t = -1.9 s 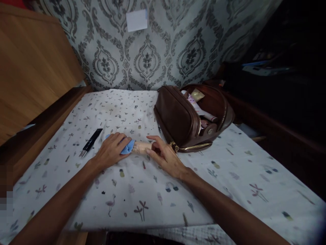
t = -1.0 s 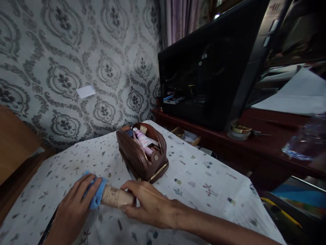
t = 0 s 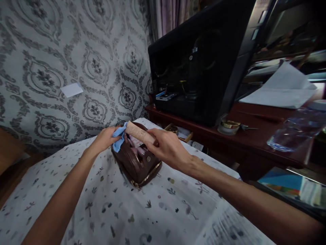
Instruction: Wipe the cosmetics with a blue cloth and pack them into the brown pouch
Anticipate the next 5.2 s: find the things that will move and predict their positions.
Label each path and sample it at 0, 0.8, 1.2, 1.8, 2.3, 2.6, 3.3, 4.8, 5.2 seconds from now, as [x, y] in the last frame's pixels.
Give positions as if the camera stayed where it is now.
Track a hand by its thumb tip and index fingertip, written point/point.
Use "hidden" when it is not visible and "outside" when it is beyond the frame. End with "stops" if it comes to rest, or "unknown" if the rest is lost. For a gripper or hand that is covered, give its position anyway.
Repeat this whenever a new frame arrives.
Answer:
blue cloth: [119, 137] [117, 139] [118, 139] [118, 138] [118, 138] [105, 156] [68, 213] [83, 219] [57, 225]
beige cosmetic tube: [141, 134] [135, 139] [135, 142] [133, 140] [135, 143] [138, 147] stops
black cosmetic tube with silver cap: outside outside outside outside outside outside outside [95, 208] [75, 229]
left hand: [120, 136]/[123, 134] [119, 137]/[119, 134] [120, 137]/[121, 132] [121, 136]/[121, 134] [114, 135]/[119, 128] [100, 151]/[105, 150] [63, 207]/[65, 202] [83, 203]/[83, 198] [54, 211]/[54, 211]
right hand: [149, 141]/[147, 137] [139, 143]/[143, 143] [139, 147]/[145, 149] [136, 148]/[129, 133] [138, 149]/[138, 145] [144, 149]/[149, 155] [135, 186]/[135, 189] [97, 226]/[99, 208] [93, 234]/[87, 221]

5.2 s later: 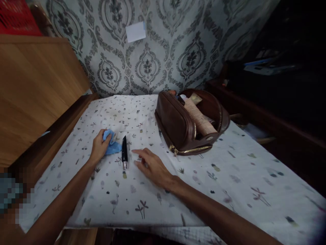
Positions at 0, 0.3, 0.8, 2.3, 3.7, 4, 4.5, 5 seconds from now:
blue cloth: [112, 143] [131, 148] [138, 148] [132, 145] [139, 148] [135, 149] stops
black cosmetic tube with silver cap: [125, 152] [131, 157] [143, 150] [142, 146] [146, 146] [144, 146] [142, 145] [143, 148]
left hand: [111, 134]/[110, 134] [135, 146]/[137, 147] [140, 151]/[141, 146] [138, 149]/[134, 145] [140, 149]/[141, 143] [135, 150]/[136, 145] [135, 150]/[136, 147] [135, 152]/[136, 147]
right hand: [136, 161]/[132, 152] [131, 166]/[128, 165] [148, 152]/[145, 152] [149, 144]/[151, 149] [149, 142]/[154, 149] [148, 144]/[151, 148] [151, 151]/[146, 139] [151, 143]/[154, 151]

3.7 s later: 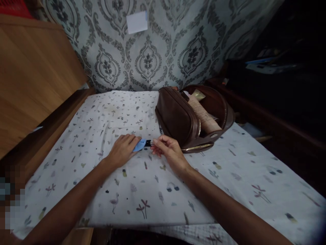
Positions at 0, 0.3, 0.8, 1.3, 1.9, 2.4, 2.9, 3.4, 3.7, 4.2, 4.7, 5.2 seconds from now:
blue cloth: [139, 145] [135, 146] [132, 146] [133, 148] [140, 150] [139, 150] [136, 150] [148, 150] [164, 153] [157, 153] [151, 153] [152, 154]
black cosmetic tube with silver cap: [147, 143] [145, 143] [143, 143] [144, 145] [149, 145] [151, 144] [152, 145] [165, 134] [240, 111] [224, 95] [201, 110] [201, 110]
left hand: [140, 147]/[141, 140] [136, 147]/[136, 142] [135, 148]/[136, 144] [135, 149]/[136, 145] [136, 149]/[142, 142] [138, 152]/[145, 142] [143, 154]/[142, 147] [157, 144]/[152, 144] [174, 146]/[161, 150] unknown
right hand: [152, 139]/[155, 146] [150, 141]/[152, 146] [152, 148]/[147, 135] [153, 140]/[155, 149] [153, 139]/[156, 146] [152, 143]/[152, 145] [166, 134]/[162, 139] [169, 140]/[163, 140] [236, 116]/[212, 110] [219, 105]/[214, 102] [205, 110]/[203, 96] [212, 119]/[205, 89]

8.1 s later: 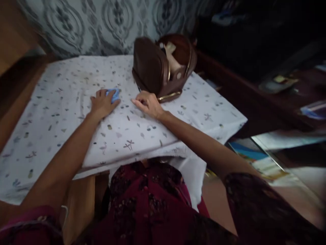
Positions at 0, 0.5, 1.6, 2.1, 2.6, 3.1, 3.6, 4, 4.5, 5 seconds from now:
blue cloth: [114, 95] [114, 94] [106, 97] [100, 97] stops
brown leather pouch: [163, 67] [163, 67] [163, 67] [163, 73] [162, 78] [162, 78] [165, 76] [162, 78] [164, 72] [165, 65]
left hand: [119, 97]/[113, 89] [120, 97]/[114, 91] [99, 88]/[101, 92] [141, 39]/[142, 44] [170, 39]/[175, 45] [169, 36]/[173, 45] [169, 18]/[170, 24] [149, 43]/[144, 38] [168, 49]/[161, 33] [182, 70]/[183, 65]
right hand: [130, 99]/[139, 106] [131, 99]/[137, 106] [161, 82]/[157, 85] [188, 42]/[185, 37] [189, 39]/[185, 32] [189, 39]/[184, 33] [178, 33]/[174, 32] [168, 27]/[164, 31] [167, 27]/[163, 30] [175, 24]/[166, 33]

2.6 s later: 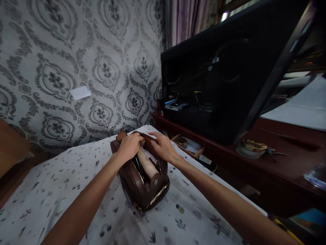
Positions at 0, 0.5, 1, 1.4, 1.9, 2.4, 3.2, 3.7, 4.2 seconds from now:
brown leather pouch: [141, 173] [141, 173] [143, 172] [142, 172] [141, 170] [139, 163] [143, 173] stops
left hand: [137, 142]/[144, 142] [136, 141]/[142, 143] [130, 137]/[134, 136] [118, 157]/[116, 147] [134, 167]/[126, 150] [155, 179]/[154, 170] [133, 165]/[131, 153] [114, 143]/[113, 140] [115, 134]/[116, 135]
right hand: [152, 141]/[148, 134] [152, 142]/[147, 135] [141, 142]/[139, 137] [131, 143]/[132, 135] [130, 144]/[131, 136] [137, 136]/[133, 138] [132, 152]/[133, 139] [123, 136]/[124, 132] [124, 133]/[125, 132]

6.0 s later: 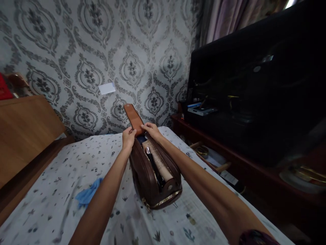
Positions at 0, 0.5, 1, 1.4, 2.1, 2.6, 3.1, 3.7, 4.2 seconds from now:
left hand: [137, 129]/[135, 129] [137, 129]/[136, 130] [138, 131]/[139, 128] [140, 138]/[144, 130] [146, 152]/[151, 141] [165, 175]/[157, 154] [162, 174]/[154, 153] [167, 184]/[158, 155] [161, 185]/[161, 158]
right hand: [140, 125]/[144, 127] [143, 130]/[145, 127] [142, 130]/[140, 128] [146, 138]/[142, 133] [158, 153]/[152, 139] [167, 168]/[161, 148] [177, 164]/[167, 153] [171, 169]/[166, 156] [174, 167]/[174, 168]

